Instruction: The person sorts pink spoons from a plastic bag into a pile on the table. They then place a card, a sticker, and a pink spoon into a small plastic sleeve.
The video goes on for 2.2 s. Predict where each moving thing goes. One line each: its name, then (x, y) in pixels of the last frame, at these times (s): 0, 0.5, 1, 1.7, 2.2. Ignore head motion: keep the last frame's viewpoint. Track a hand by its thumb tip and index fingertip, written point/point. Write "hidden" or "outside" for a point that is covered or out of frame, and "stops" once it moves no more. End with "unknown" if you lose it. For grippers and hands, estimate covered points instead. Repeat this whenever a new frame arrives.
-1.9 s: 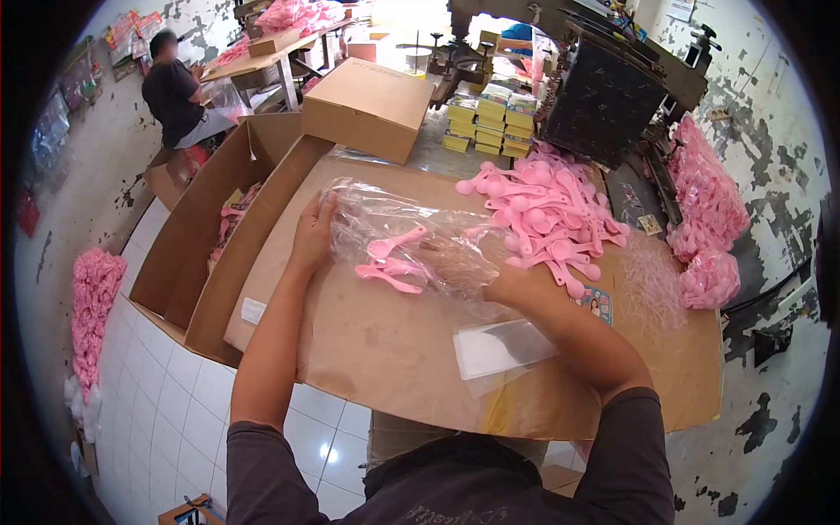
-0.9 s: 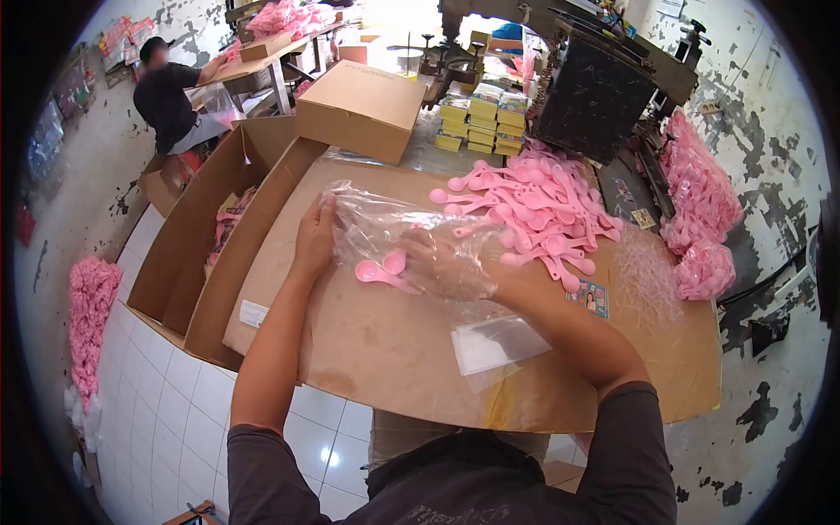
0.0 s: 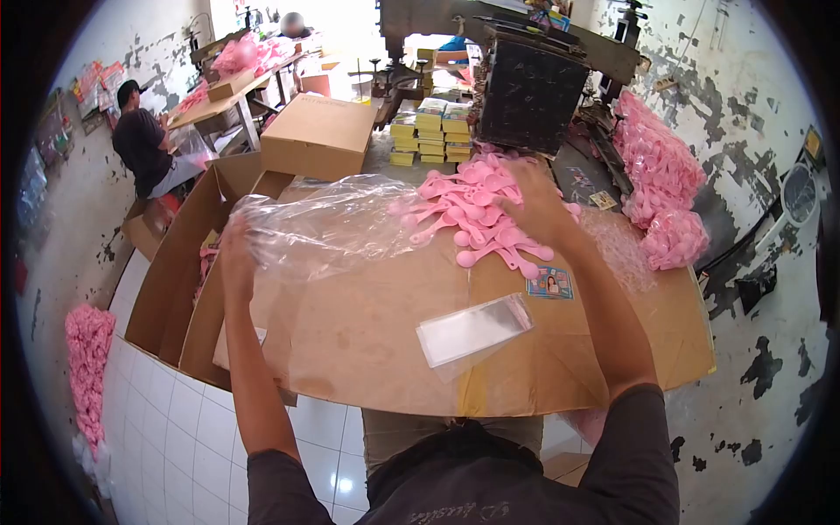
large clear plastic bag: (328, 226) (489, 408) (526, 424) (512, 443) (497, 417)
left hand: (236, 221)/(246, 213) (477, 514)/(510, 467) (496, 467)/(490, 426) (489, 455)/(507, 430) (477, 426)/(482, 395)
right hand: (504, 202)/(505, 161) (505, 465)/(513, 438) (532, 428)/(553, 417) (548, 438)/(524, 383) (550, 404)/(526, 374)

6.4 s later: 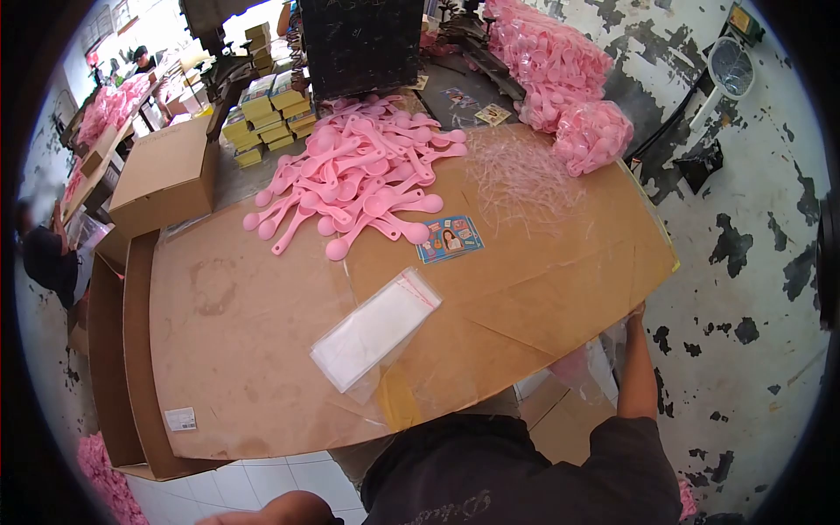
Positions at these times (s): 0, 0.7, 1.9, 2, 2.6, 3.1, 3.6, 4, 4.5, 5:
blue picture card with yellow back: (449, 238) (449, 238) (460, 229) (455, 228) (390, 257) (371, 294) (344, 328) stops
small clear plastic sleeve: hidden (385, 328) (356, 309) (356, 309) (347, 320) (355, 320) (344, 328) (340, 330) stops
pink plastic spoon: hidden hidden hidden hidden hidden hidden hidden (377, 257) (373, 272) (343, 333)
left hand: outside (384, 316)/(368, 295) (356, 297)/(356, 283) (356, 298)/(355, 282) (350, 301)/(347, 281) (362, 308)/(364, 284) (342, 296)/(345, 280) (341, 298)/(343, 280) (343, 298)/(346, 279) (350, 301)/(356, 279)
right hand: (641, 289)/(632, 278) (671, 305)/(688, 288) (477, 211)/(477, 197) (480, 212)/(477, 199) (416, 249)/(397, 232) (390, 274)/(382, 256) (398, 213)/(391, 198) (389, 251)/(384, 246) (391, 270)/(382, 264) (365, 299)/(343, 294)

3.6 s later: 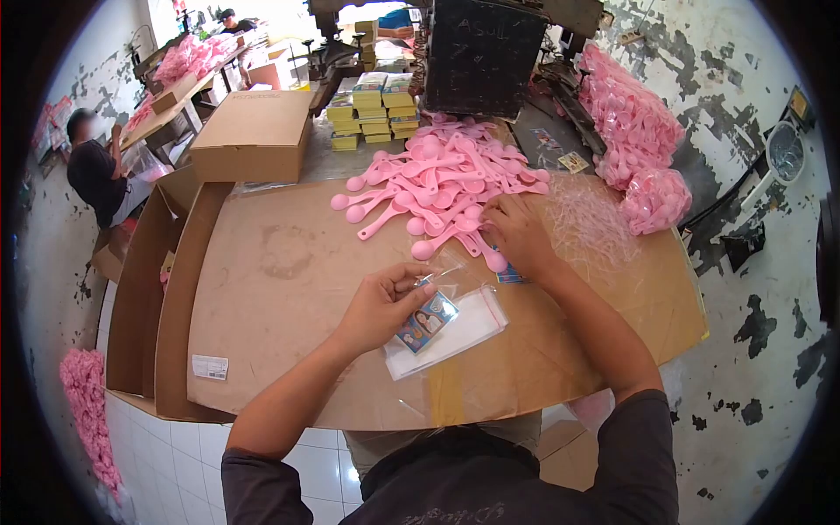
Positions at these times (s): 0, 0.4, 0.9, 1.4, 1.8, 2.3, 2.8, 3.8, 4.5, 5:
blue picture card with yellow back: (427, 319) (422, 319) (422, 320) (426, 323) (429, 334) (440, 315) (429, 336) (439, 339) (444, 323) (436, 309)
small clear plastic sleeve: (425, 319) (420, 320) (421, 321) (424, 325) (426, 337) (436, 322) (423, 341) (435, 342) (441, 328) (436, 311)
pink plastic spoon: hidden (473, 264) (466, 276) (426, 323) (435, 339) (434, 339) (412, 360) (418, 369) (432, 353) (435, 343)
left hand: (433, 290)/(435, 277) (432, 292)/(433, 277) (433, 292)/(436, 277) (440, 296)/(446, 279) (438, 300)/(446, 277) (430, 294)/(437, 263) (427, 304)/(422, 263) (441, 313)/(442, 264) (433, 300)/(435, 261) (420, 277)/(424, 252)
right hand: (488, 231)/(486, 217) (483, 261)/(485, 256) (481, 278)/(479, 271) (455, 297)/(443, 288) (462, 304)/(453, 299) (453, 271)/(445, 253) (434, 283)/(433, 265) (465, 279)/(467, 263) (525, 221)/(528, 225) (559, 210)/(554, 191)

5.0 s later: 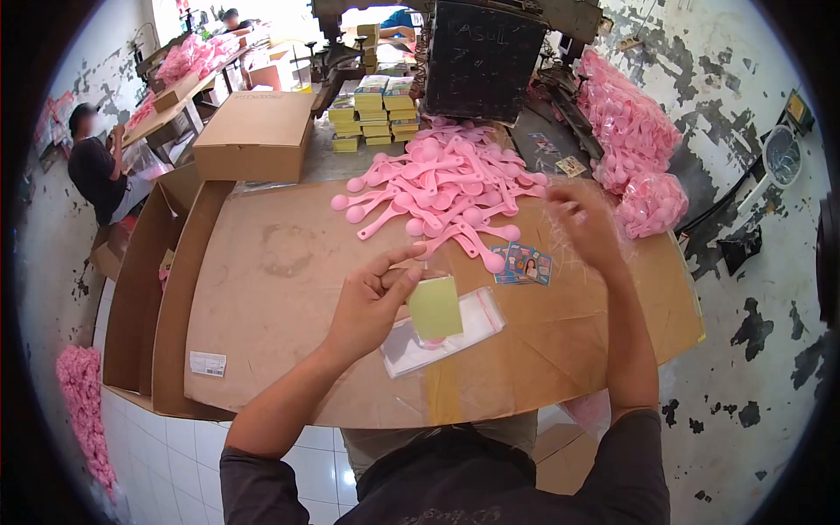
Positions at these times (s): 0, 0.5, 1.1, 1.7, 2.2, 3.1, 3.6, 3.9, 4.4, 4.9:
blue picture card with yellow back: (434, 307) (446, 310) (443, 307) (442, 310) (442, 293) (179, 291) stops
small clear plastic sleeve: (434, 308) (444, 313) (442, 311) (441, 315) (443, 298) (174, 288) stops
pink plastic spoon: (433, 341) (435, 340) (435, 343) (435, 349) (439, 331) (161, 276) stops
blue picture card with yellow back: (525, 264) (525, 264) (525, 264) (525, 264) (525, 264) (526, 260) (485, 308) (493, 279) (495, 269) (470, 299)
small clear plastic sleeve: hidden hidden hidden hidden hidden (447, 331) (439, 325) (427, 317) (433, 323) (434, 327)
left hand: (419, 274)/(424, 251) (424, 278)/(430, 256) (421, 277)/(427, 269) (415, 272)/(424, 272) (415, 274)/(422, 255) (441, 316)/(437, 295) (436, 301)/(430, 293) (438, 292)/(434, 268) (446, 309)/(445, 279) (445, 310)/(445, 276)
right hand: (556, 212)/(551, 193) (451, 282)/(446, 271) (463, 274)/(454, 268) (468, 276)/(456, 271) (462, 293)/(450, 276) (533, 259)/(537, 241) (494, 303)/(486, 290) (498, 277)/(492, 260) (505, 266)/(498, 248) (482, 291)/(469, 271)

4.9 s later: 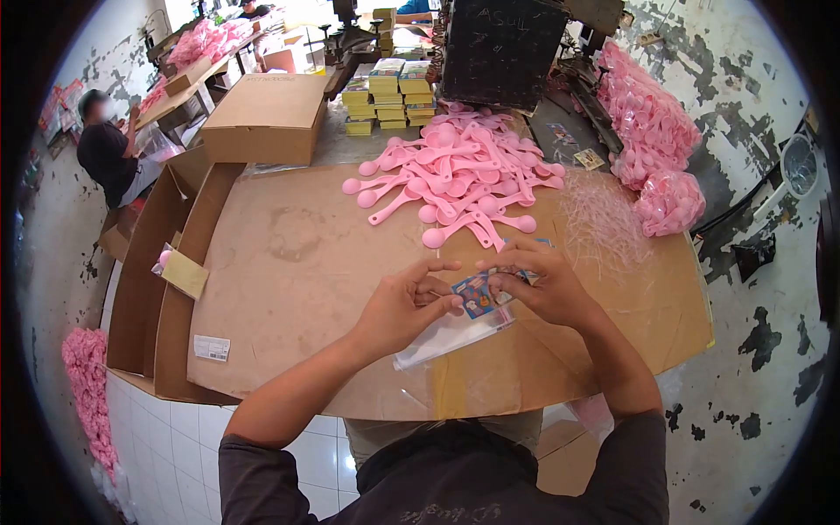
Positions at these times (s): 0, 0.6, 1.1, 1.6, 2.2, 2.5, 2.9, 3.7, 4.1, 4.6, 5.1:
blue picture card with yellow back: (483, 291) (461, 277) (439, 303) (434, 305) (435, 304) (428, 315) (417, 346) (446, 306) (446, 315) (435, 328) (441, 340)
small clear plastic sleeve: (444, 319) (439, 315) (432, 319) (427, 317) (428, 318) (426, 321) (421, 344) (449, 308) (448, 310) (434, 330) (437, 341)
pink plastic spoon: (493, 236) (493, 236) (493, 236) (496, 234) (453, 260) (423, 325) (410, 351) (452, 340) (443, 343) (433, 356) (424, 366)
left hand: (456, 302)/(457, 266) (449, 290)/(450, 262) (446, 285)/(447, 262) (438, 274)/(441, 256) (441, 273)/(447, 257) (442, 281)/(445, 258) (444, 303)/(462, 272) (433, 278)/(444, 259) (429, 273)/(444, 254) (432, 288)/(430, 254) (443, 298)/(444, 258)
right hand: (496, 283)/(483, 262) (484, 256)/(476, 239) (463, 283)/(457, 265) (486, 214)/(487, 198) (474, 243)/(469, 215) (474, 248)/(460, 240) (461, 293)/(451, 284) (463, 253)/(458, 238) (460, 246)/(457, 233) (443, 271)/(432, 249) (477, 253)/(472, 236)

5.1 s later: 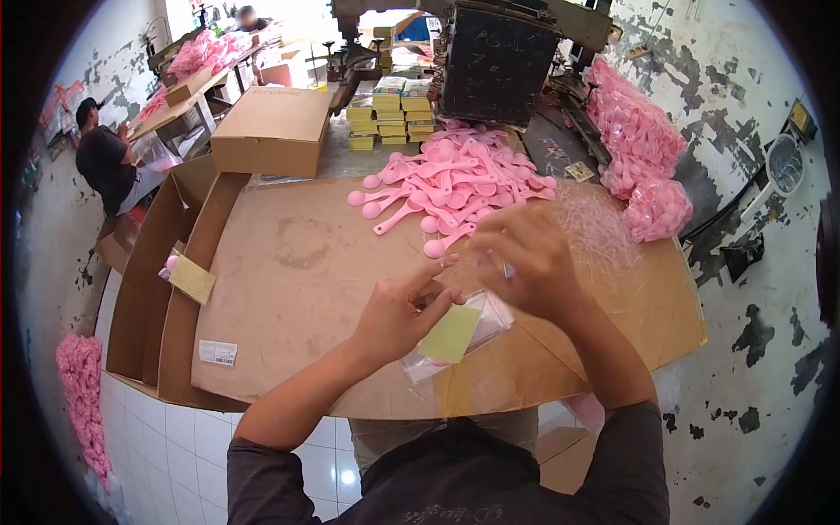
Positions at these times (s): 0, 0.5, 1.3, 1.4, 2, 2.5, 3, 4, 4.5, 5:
blue picture card with yellow back: (192, 280) (192, 280) (192, 280) (192, 280) (192, 280) (192, 280) (192, 280) (131, 221) hidden hidden
small clear plastic sleeve: (186, 277) (186, 277) (186, 277) (186, 277) (186, 277) (186, 277) (186, 277) (127, 220) hidden hidden
pink plastic spoon: (173, 264) (173, 264) (173, 264) (173, 264) (173, 264) (173, 264) (173, 264) (117, 218) hidden hidden
blue picture card with yellow back: (450, 333) (455, 331) (458, 300) (465, 294) (465, 303) (464, 304) (462, 290) hidden hidden hidden
small clear plastic sleeve: (445, 337) (454, 335) (458, 305) (465, 299) (465, 308) (464, 309) (462, 295) hidden hidden hidden
pink plastic spoon: (434, 360) (449, 361) (461, 332) (465, 323) (467, 334) (468, 336) (465, 323) hidden hidden hidden
left hand: (449, 297)/(450, 261) (451, 296)/(454, 262) (440, 267)/(444, 247) (443, 270)/(448, 253) (445, 281)/(453, 270) (441, 280)/(453, 273) (448, 272)/(455, 256) (129, 234)/(123, 227) (443, 312)/(440, 284) (451, 303)/(450, 290)
right hand: (482, 254)/(478, 237) (508, 224)/(510, 218) (476, 282)/(464, 264) (480, 278)/(469, 262) (485, 278)/(479, 271) (490, 279)/(479, 273) (480, 296)/(468, 280) (515, 296)/(505, 278) (536, 264)/(539, 245) (542, 260)/(544, 246)

